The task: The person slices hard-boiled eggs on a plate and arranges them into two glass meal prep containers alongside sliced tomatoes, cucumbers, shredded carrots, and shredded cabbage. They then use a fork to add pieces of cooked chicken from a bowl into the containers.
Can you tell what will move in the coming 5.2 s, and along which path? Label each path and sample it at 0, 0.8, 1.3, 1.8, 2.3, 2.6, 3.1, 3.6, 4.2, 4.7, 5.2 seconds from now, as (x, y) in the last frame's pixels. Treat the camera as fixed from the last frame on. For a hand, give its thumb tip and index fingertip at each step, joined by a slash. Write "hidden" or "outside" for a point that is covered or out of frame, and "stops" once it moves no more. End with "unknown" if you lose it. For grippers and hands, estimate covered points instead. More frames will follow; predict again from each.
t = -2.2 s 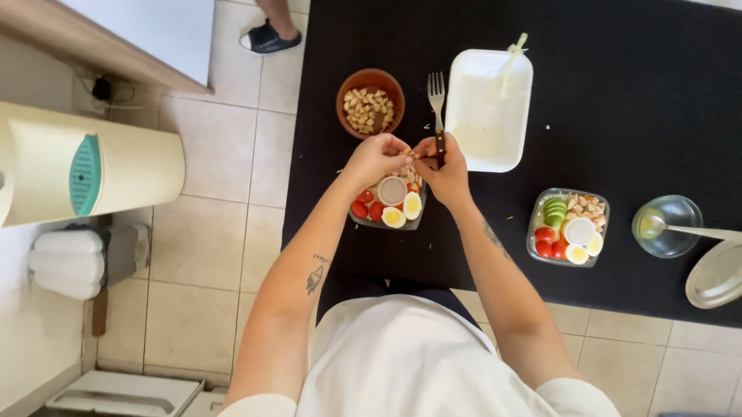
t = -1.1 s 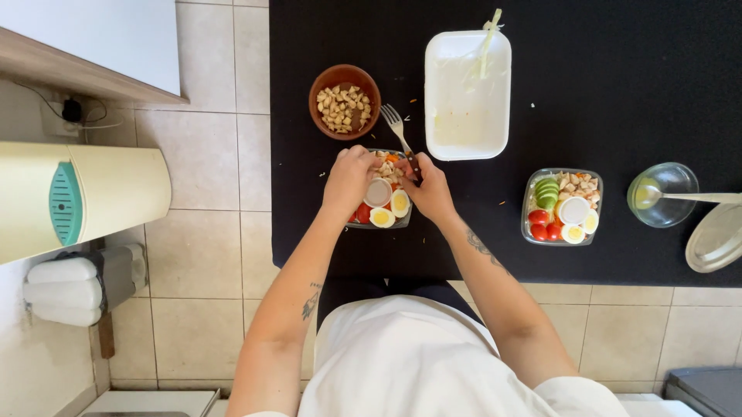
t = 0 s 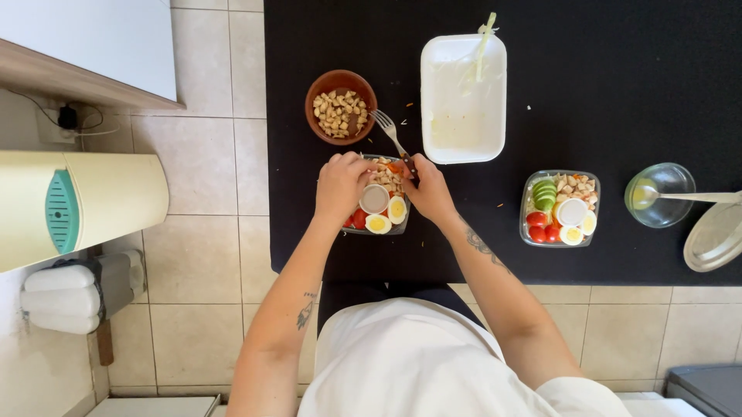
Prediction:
metal fork with wooden handle: (395, 141) (402, 140) (418, 141) (417, 140) (414, 140) (411, 141) (412, 141) (396, 147) (386, 169) (384, 173) (403, 139)
left hand: (372, 175)/(373, 170) (364, 167)/(367, 158) (332, 112)/(332, 106) (388, 178)/(388, 169) (382, 172)/(384, 160) (383, 172)/(390, 163) (329, 127)/(328, 121) (337, 128)/(336, 123) (322, 125)/(320, 121) (303, 105)/(301, 101) (315, 102)/(315, 103)
right hand: (403, 180)/(408, 175) (399, 177)/(409, 177) (405, 180)/(417, 177) (407, 177)/(417, 175) (406, 177)/(416, 176) (403, 178)/(413, 177) (403, 178)/(413, 177) (411, 175)/(414, 174) (403, 179)/(407, 173) (398, 179)/(402, 172) (404, 164)/(412, 158)

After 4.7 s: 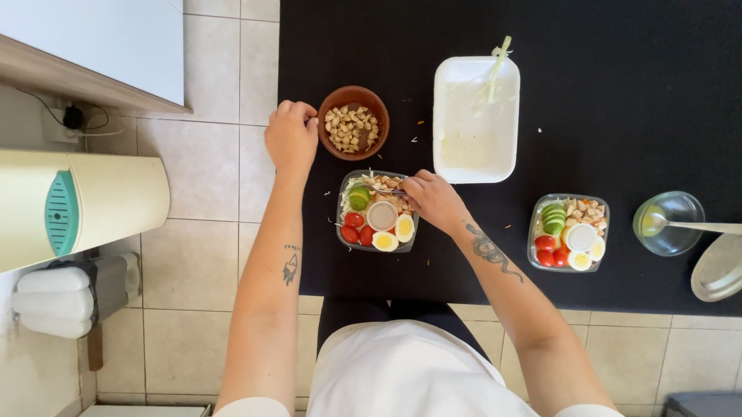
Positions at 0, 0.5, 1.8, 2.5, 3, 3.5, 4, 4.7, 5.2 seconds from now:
metal fork with wooden handle: (392, 192) (414, 160) (437, 157) (421, 173) (416, 173) (409, 176) (424, 175) (411, 160) (390, 167)
left hand: (314, 122)/(313, 118) (326, 119)/(326, 120) (403, 191)/(404, 181) (390, 187)/(395, 179) (391, 192)/(394, 184) (372, 199)/(375, 189) (342, 139)/(343, 128) (382, 198)/(382, 193) (367, 200)/(371, 192)
right hand: (406, 199)/(410, 193) (414, 186)/(423, 181) (415, 194)/(433, 191) (413, 206)/(424, 206) (412, 212)/(424, 207) (408, 213)/(421, 210) (411, 206)/(425, 208) (405, 197)/(417, 196) (401, 199)/(408, 196)

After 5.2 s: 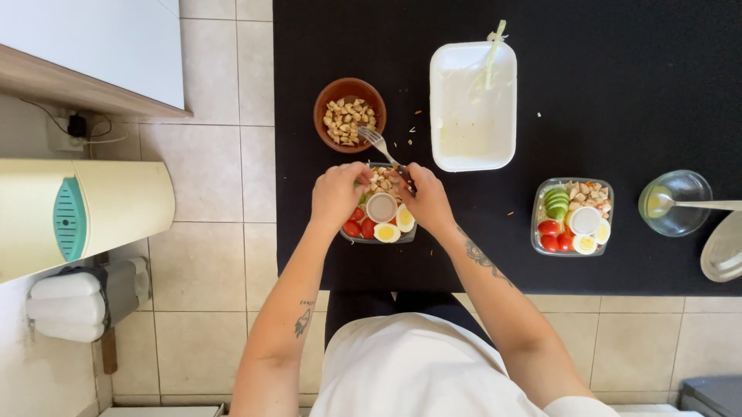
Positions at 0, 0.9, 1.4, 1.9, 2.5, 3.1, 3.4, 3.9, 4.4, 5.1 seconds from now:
metal fork with wooden handle: (388, 156) (403, 155) (407, 156) (421, 160) (440, 143) (427, 138) (411, 144) (398, 149) (399, 153) (400, 142)
left hand: (366, 190)/(370, 182) (376, 184)/(372, 175) (384, 184)/(384, 175) (334, 130)/(335, 130) (400, 175)/(399, 169) (390, 181)/(392, 180) (374, 170)/(380, 162) (363, 172)/(368, 168) (370, 181)/(373, 174) (355, 190)/(356, 185)
right hand: (401, 187)/(408, 184) (403, 196)/(414, 189) (410, 195)/(417, 191) (414, 192)/(423, 194) (415, 177)/(431, 180) (410, 172)/(424, 175) (414, 177)/(418, 178) (407, 176)/(413, 177) (414, 191)/(418, 182) (407, 183)/(412, 177)

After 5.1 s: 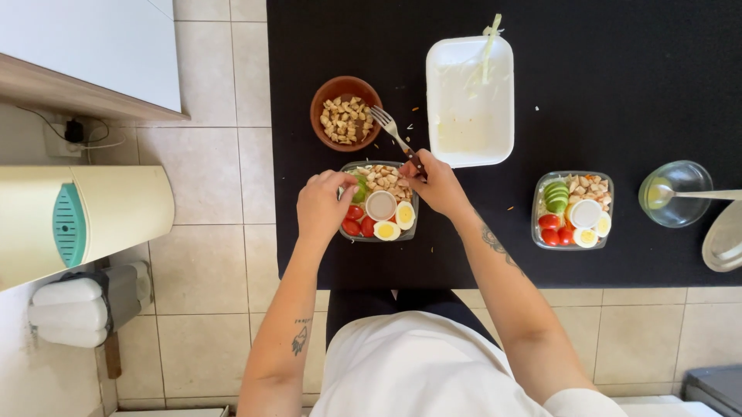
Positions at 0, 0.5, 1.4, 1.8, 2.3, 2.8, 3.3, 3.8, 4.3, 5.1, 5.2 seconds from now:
metal fork with wooden handle: (399, 140) (400, 140) (676, 191) (664, 155) (668, 156) (652, 162) (615, 168) (664, 149) (413, 137) (413, 132) (421, 132)
left hand: (354, 189)/(355, 184) (392, 179)/(395, 169) (487, 228)/(493, 219) (595, 189)/(596, 185) (592, 191)/(598, 182) (593, 193)/(602, 185) (577, 227)/(582, 220) (459, 299)/(458, 291) (334, 204)/(333, 200) (324, 125)/(318, 117) (322, 122)/(317, 116)
right hand: (407, 181)/(411, 175) (406, 178)/(413, 166) (624, 217)/(646, 222) (639, 192)/(657, 189) (651, 195)/(668, 191) (643, 199)/(659, 196) (623, 198)/(636, 193) (634, 187)/(661, 189) (410, 177)/(424, 173) (408, 174)/(416, 168) (413, 173)/(422, 169)

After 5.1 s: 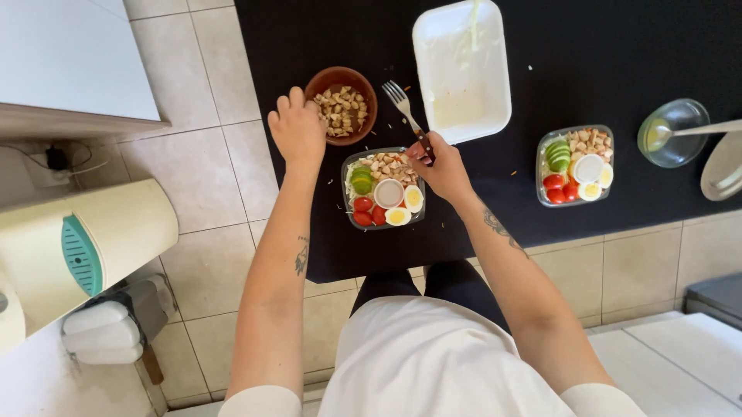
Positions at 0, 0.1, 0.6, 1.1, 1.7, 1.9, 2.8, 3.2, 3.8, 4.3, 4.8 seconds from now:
metal fork with wooden handle: (410, 119) (418, 119) (411, 122) (416, 126) (416, 131) (413, 132) (490, 186) (545, 241) (596, 291) (622, 272) (643, 264)
left hand: (318, 124)/(311, 117) (316, 122)/(310, 117) (316, 120)/(310, 117) (396, 175)/(394, 168) (387, 169)/(390, 160) (371, 177)/(375, 158) (342, 217)/(328, 200) (367, 236)/(347, 225) (472, 299)/(459, 275) (449, 218)/(437, 197) (374, 198)/(358, 183)
right hand: (412, 162)/(419, 155) (416, 160)/(425, 155) (411, 162)/(419, 156) (419, 163)/(426, 159) (420, 170)/(427, 164) (418, 171)/(424, 164) (477, 218)/(490, 217) (530, 269)/(544, 272) (585, 314)/(600, 321) (605, 295)/(618, 304) (614, 284)/(628, 295)

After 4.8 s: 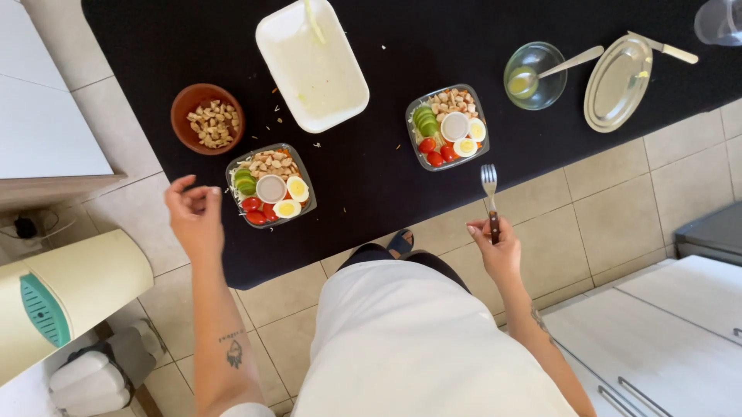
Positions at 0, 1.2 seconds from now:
metal fork with wooden handle: (492, 204) (464, 195)
left hand: (214, 191)/(190, 180) (388, 256)/(375, 241)
right hand: (472, 229)/(486, 237) (457, 220)/(472, 220)

